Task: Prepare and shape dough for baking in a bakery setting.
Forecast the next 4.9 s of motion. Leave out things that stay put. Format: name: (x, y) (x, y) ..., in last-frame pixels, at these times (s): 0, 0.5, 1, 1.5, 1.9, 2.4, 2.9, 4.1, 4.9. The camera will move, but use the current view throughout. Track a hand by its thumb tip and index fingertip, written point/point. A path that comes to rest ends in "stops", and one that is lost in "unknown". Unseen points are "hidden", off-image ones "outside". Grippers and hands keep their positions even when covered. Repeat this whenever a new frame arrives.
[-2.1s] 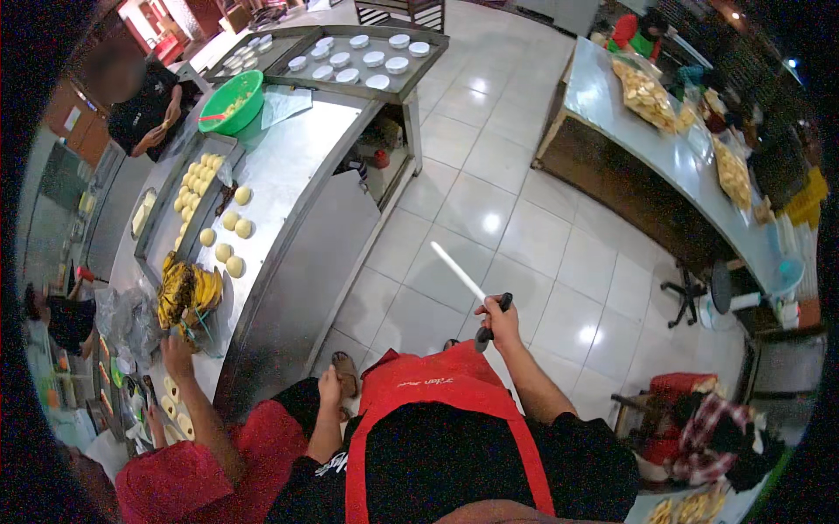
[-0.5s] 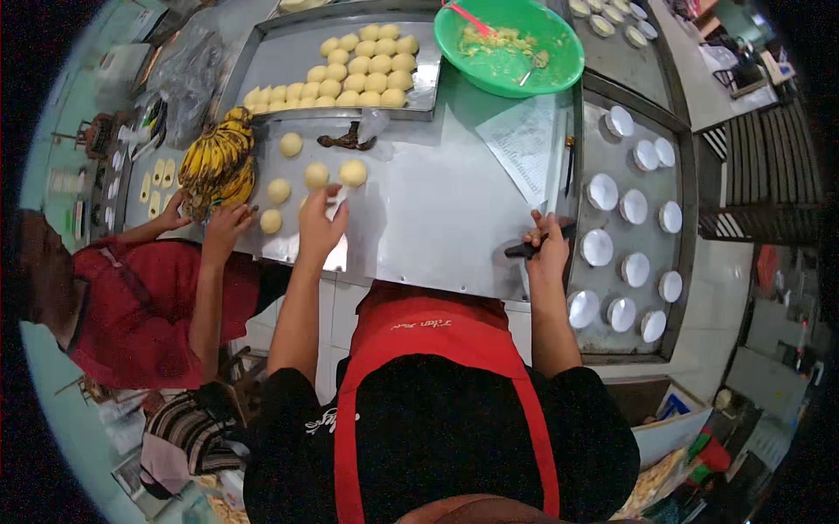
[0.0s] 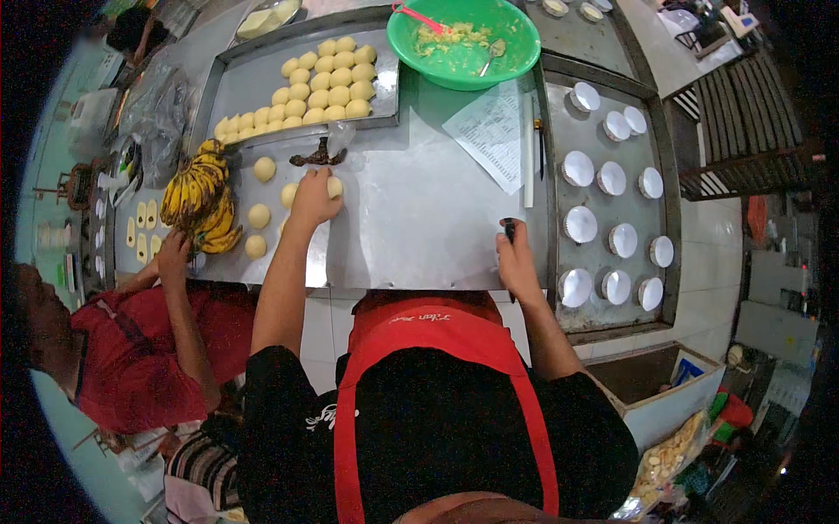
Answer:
white rolling pin: (528, 151) (528, 151) (528, 151) (528, 151) (487, 177) (437, 199) (426, 219) (417, 266) (475, 188)
black-handled wheel cutter: (509, 233) (415, 242) (481, 232) (488, 200) stops
dough ball: (333, 189) (370, 222) (425, 205) (431, 218) (427, 217) (426, 219) (429, 220) (429, 224) (427, 238)
left hand: (337, 196)/(327, 175) (376, 235)/(370, 209) (438, 222)/(418, 199) (429, 255)/(414, 202) (425, 269)/(429, 222) (420, 256)/(428, 223) (409, 222)/(412, 188) (379, 277)/(394, 262) (421, 224)/(421, 212)
right hand: (500, 234)/(502, 225) (489, 227)/(499, 225) (518, 253)/(527, 255) (519, 180)/(531, 169) (500, 233)/(511, 216) (476, 237)/(481, 216) (452, 226)/(463, 200) (453, 286)/(452, 267) (446, 218)/(441, 201)

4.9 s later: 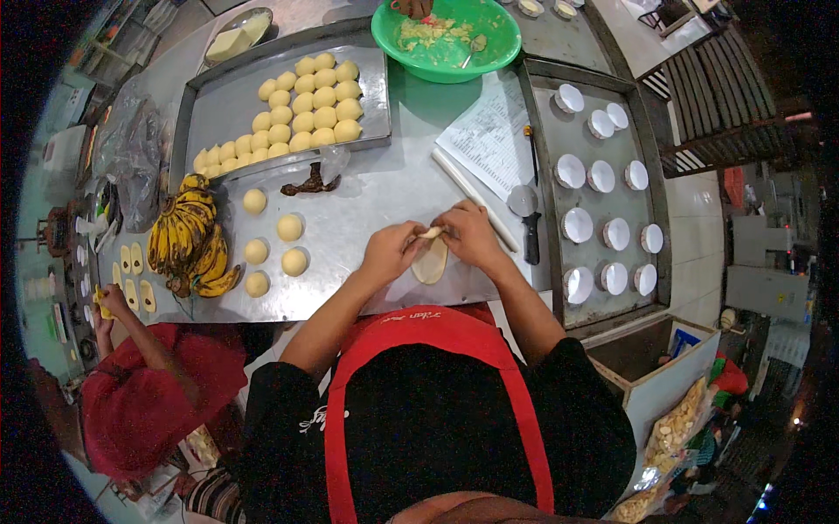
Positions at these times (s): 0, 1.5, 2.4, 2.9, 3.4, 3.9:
black-handled wheel cutter: (530, 220) (527, 222) (400, 208) (409, 240) (419, 237) (425, 239)
dough ball: (430, 254) (419, 208) stops
left hand: (424, 242)/(422, 230) (434, 280)/(442, 243) (368, 270)/(368, 248) stops
right hand: (446, 232)/(440, 215) (526, 229)/(545, 213) (421, 216)/(431, 191) (429, 252)/(436, 227) (435, 251)/(439, 226) (439, 253)/(442, 227)

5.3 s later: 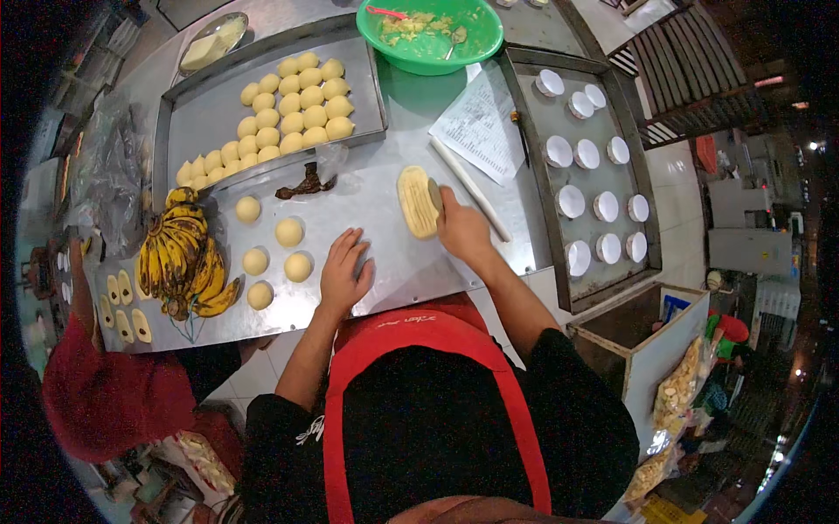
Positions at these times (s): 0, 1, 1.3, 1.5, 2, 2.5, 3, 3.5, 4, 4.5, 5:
black-handled wheel cutter: (439, 203) (510, 182) stops
dough ball: (418, 202) (412, 204) (417, 212) (418, 217) (416, 209) (414, 206) (413, 210) (415, 242) (479, 274) (572, 261) (565, 251)
left hand: (367, 263)/(365, 246) (395, 180)/(393, 173) (397, 201)/(399, 192) (399, 221)/(405, 205) (411, 230)/(408, 219) (398, 200)/(390, 186) (399, 208)/(398, 198) (392, 227)/(417, 232) (467, 246)/(487, 258) (575, 239)/(575, 245) (565, 227)/(566, 239)
right hand: (443, 213)/(444, 193) (419, 178)/(417, 168) (430, 195)/(426, 187) (435, 214)/(428, 202) (434, 226)/(430, 217) (425, 200)/(418, 182) (409, 218)/(411, 200) (431, 255)/(425, 235) (499, 278)/(488, 267) (583, 268)/(575, 259) (579, 255)/(567, 249)

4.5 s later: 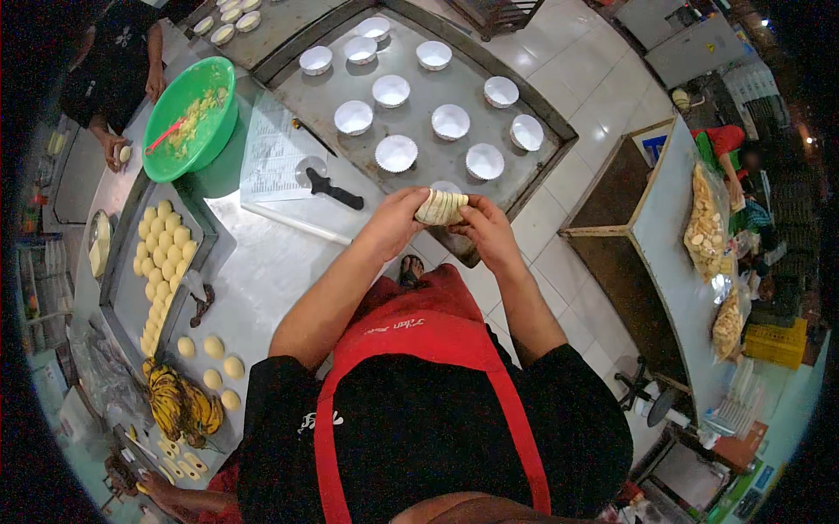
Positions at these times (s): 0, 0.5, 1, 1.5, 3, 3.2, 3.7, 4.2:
left hand: (423, 187)/(437, 190) (422, 175)/(436, 185) (440, 187)/(447, 196) (431, 200)/(436, 200) (332, 270)/(334, 260) (285, 312)/(288, 313) (292, 309)/(293, 302) (474, 178)/(485, 163)
right hand: (462, 206)/(454, 199) (457, 191)/(449, 191) (456, 208)/(454, 200) (453, 211)/(453, 196) (414, 224)/(412, 214) (362, 250)/(365, 246) (398, 245)/(399, 232) (493, 199)/(497, 166)

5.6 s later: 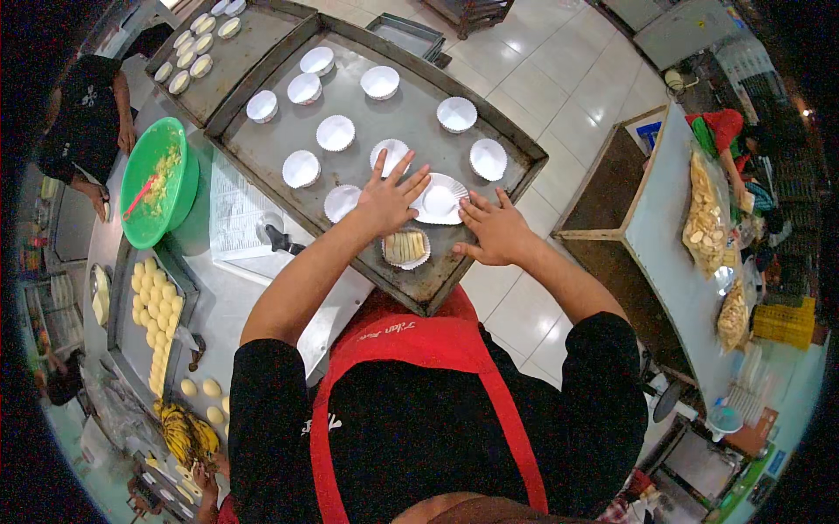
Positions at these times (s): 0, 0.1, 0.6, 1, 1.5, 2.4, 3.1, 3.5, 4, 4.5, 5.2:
left hand: (414, 214)/(426, 177) (415, 214)/(426, 176) (418, 197)/(427, 163) (465, 179)/(484, 157) (449, 187)/(464, 156) (464, 166)/(472, 139) (421, 173)/(427, 152) (290, 299)/(291, 290) (341, 209)/(351, 180) (337, 213)/(334, 175) (339, 213)/(328, 175)
right hand: (456, 251)/(465, 208) (456, 249)/(466, 209) (483, 219)/(488, 186) (486, 207)/(494, 166) (500, 202)/(507, 166) (498, 176)/(500, 146) (506, 158)/(503, 144) (438, 186)/(429, 173) (376, 241)/(358, 207) (383, 246)/(376, 214) (385, 236)/(381, 210)

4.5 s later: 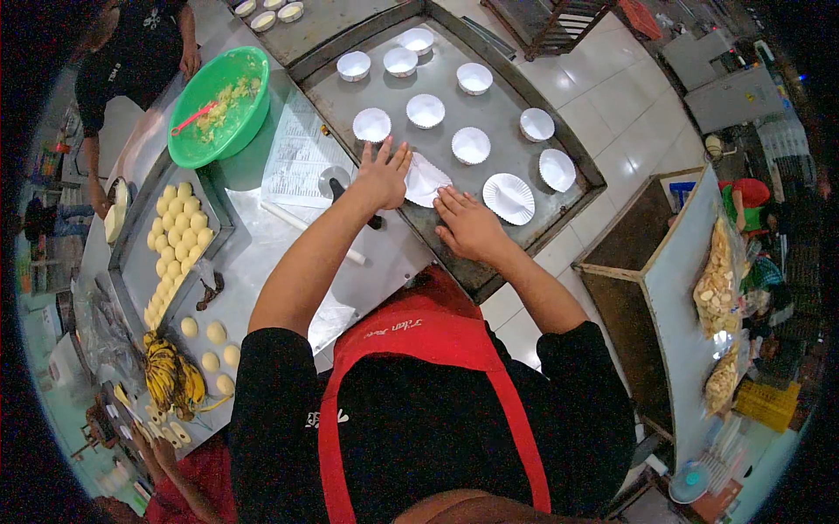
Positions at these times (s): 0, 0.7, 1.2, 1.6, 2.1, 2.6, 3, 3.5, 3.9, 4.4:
white rolling pin: (309, 231) (309, 231) (309, 231) (309, 231) (309, 231) (319, 223) (335, 239) (313, 203) (312, 188) (305, 278)
dough ball: (232, 355) (232, 355) (232, 355) (232, 355) (232, 355) (240, 346) (278, 336) (303, 264) (302, 268) (302, 273)
left hand: (399, 188)/(405, 152) (402, 189)/(399, 150) (399, 164)/(401, 151) (367, 219)/(368, 214) (283, 316)/(280, 311) (255, 341)/(231, 332) (298, 336)/(282, 326) (330, 271)/(301, 256) (337, 300)/(309, 265) (304, 287)/(285, 265)
right hand: (439, 230)/(440, 199) (445, 221)/(445, 196) (443, 189)/(448, 179) (481, 200)/(488, 195) (359, 289)/(351, 277) (358, 248)/(355, 227) (376, 263)/(375, 245) (350, 228)/(352, 213) (342, 215)/(345, 197) (330, 267)/(318, 243)

